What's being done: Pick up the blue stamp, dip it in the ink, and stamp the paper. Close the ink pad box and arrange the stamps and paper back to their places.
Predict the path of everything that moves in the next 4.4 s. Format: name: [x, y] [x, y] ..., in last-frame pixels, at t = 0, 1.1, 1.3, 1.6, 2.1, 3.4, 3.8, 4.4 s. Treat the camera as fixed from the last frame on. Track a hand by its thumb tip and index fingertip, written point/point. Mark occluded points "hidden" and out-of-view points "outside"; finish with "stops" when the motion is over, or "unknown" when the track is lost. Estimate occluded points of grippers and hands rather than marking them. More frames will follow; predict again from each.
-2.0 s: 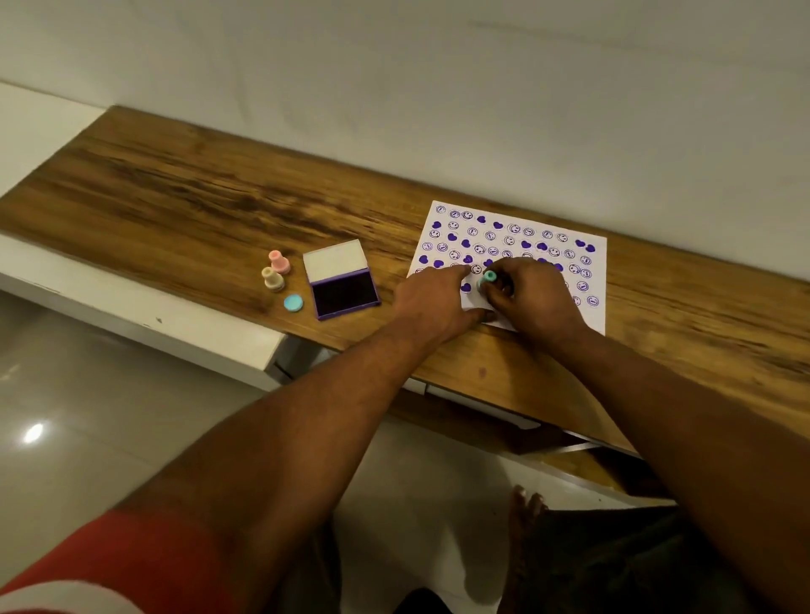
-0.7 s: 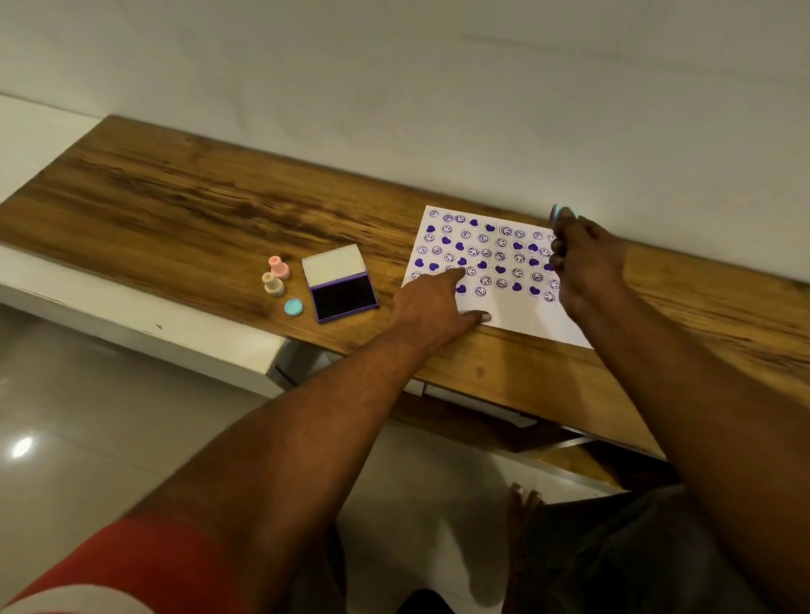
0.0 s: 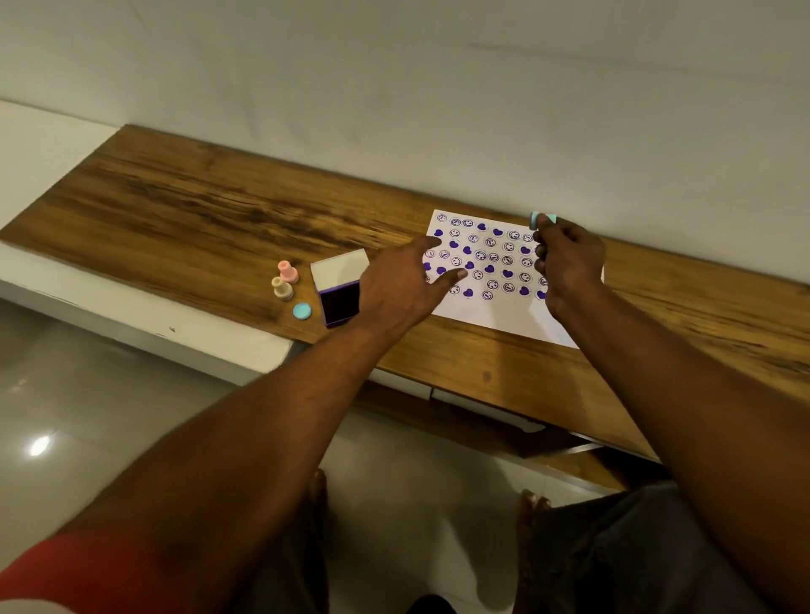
blue stamp: [542, 220] [286, 294] [288, 300] [291, 306] [293, 303] [291, 293] stops
left hand: [464, 263]/[432, 229] [299, 314]/[274, 291] [305, 313]/[283, 297] [303, 310]/[290, 297] [303, 316]/[290, 309] [343, 319]/[306, 322] [343, 315]/[307, 326] [352, 316]/[316, 322]
right hand: [534, 216]/[532, 226] [292, 297]/[295, 287] [299, 304]/[296, 292] [303, 307]/[296, 293] [300, 303]/[301, 291] [330, 267]/[335, 245] [331, 258]/[335, 250] [349, 257]/[354, 253]

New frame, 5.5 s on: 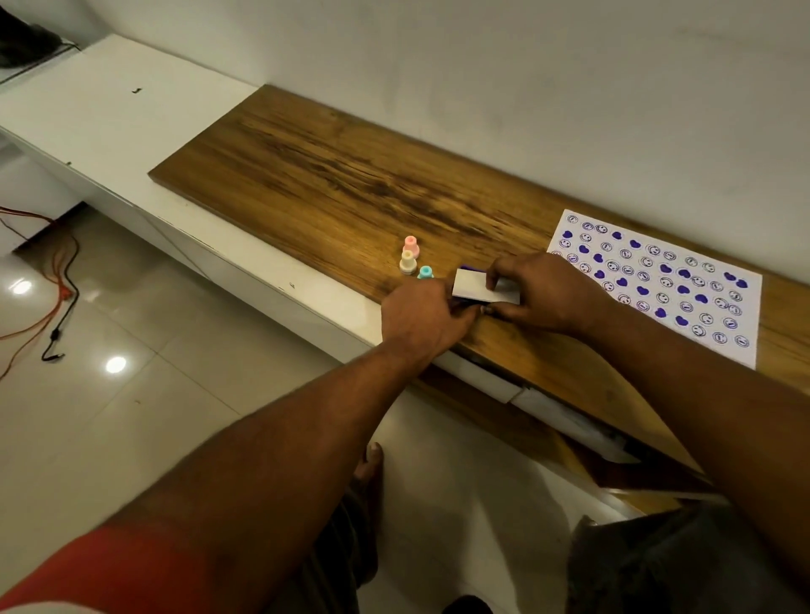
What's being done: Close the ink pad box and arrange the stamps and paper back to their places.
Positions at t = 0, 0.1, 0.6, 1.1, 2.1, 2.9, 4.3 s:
purple ink pad box with white lid: [485, 286] [485, 287] [479, 287] [482, 289] [485, 287] [484, 283] [515, 216]
left hand: [482, 300]/[452, 296] [483, 300]/[451, 300] [479, 289]/[449, 303] [475, 286]/[446, 280] [467, 283]/[446, 282] [451, 261]/[438, 279] [401, 219]/[397, 221]
right hand: [489, 309]/[490, 286] [488, 311]/[487, 281] [477, 311]/[480, 273] [474, 312]/[481, 266] [476, 305]/[502, 265] [456, 293]/[508, 254] [517, 249]/[518, 194]

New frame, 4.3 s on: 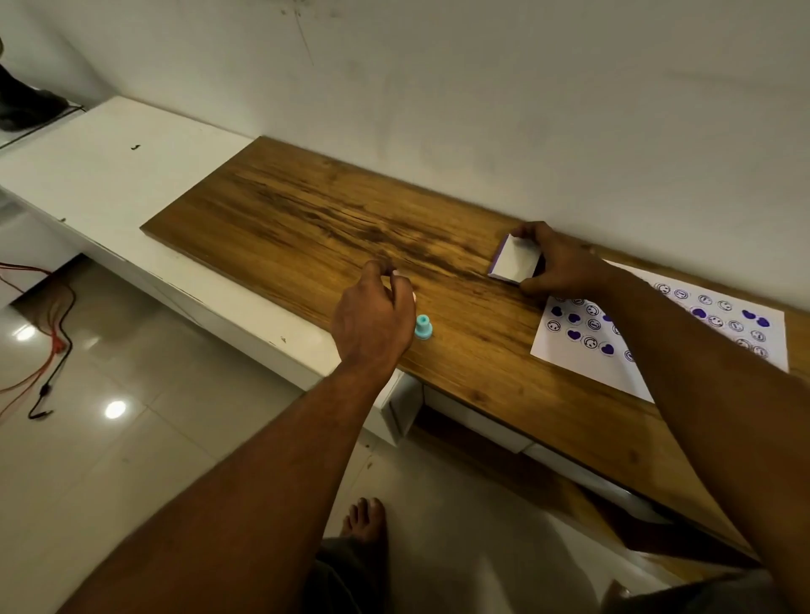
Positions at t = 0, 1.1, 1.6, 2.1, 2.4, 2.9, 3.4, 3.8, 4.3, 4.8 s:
blue stamp: [423, 327] [423, 327] [423, 327] [423, 327] [423, 327] [424, 324] [455, 288] [473, 265] [475, 262] [477, 259]
pink stamp: hidden [424, 257] [487, 226] stops
cream stamp: [404, 311] [404, 311] [404, 311] [404, 311] [422, 291] [474, 244] stops
left hand: [395, 269]/[390, 270] [380, 299]/[368, 291] [383, 301]/[375, 290] [392, 294]/[381, 283] [401, 292]/[389, 277] [437, 341]/[413, 312] [459, 295]/[446, 281] [473, 276]/[459, 257] [472, 273]/[458, 251] [480, 273]/[460, 249]
right hand: [519, 292]/[516, 236] [421, 258]/[417, 244] [489, 223]/[499, 207] [442, 294]/[427, 269] [424, 297]/[415, 285] [466, 246]/[480, 232] [503, 223]/[519, 213] [521, 286]/[542, 223] [512, 292]/[528, 233] [512, 292]/[528, 234]

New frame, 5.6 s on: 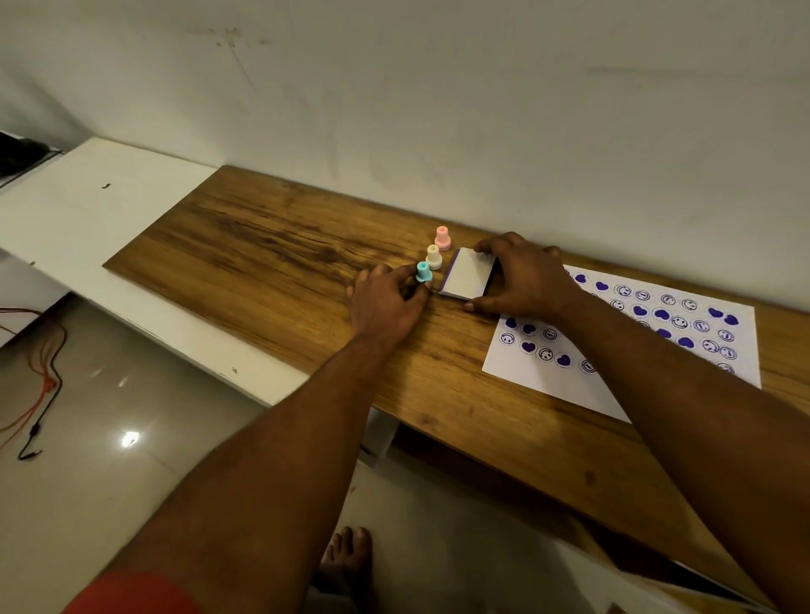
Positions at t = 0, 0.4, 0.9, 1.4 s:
left hand: [425, 282]/[411, 262] [425, 284]/[411, 263] [423, 288]/[400, 264] [540, 435]/[512, 367]
right hand: [463, 307]/[476, 246] [465, 305]/[479, 245] [511, 269]/[533, 213] [699, 415]/[727, 350]

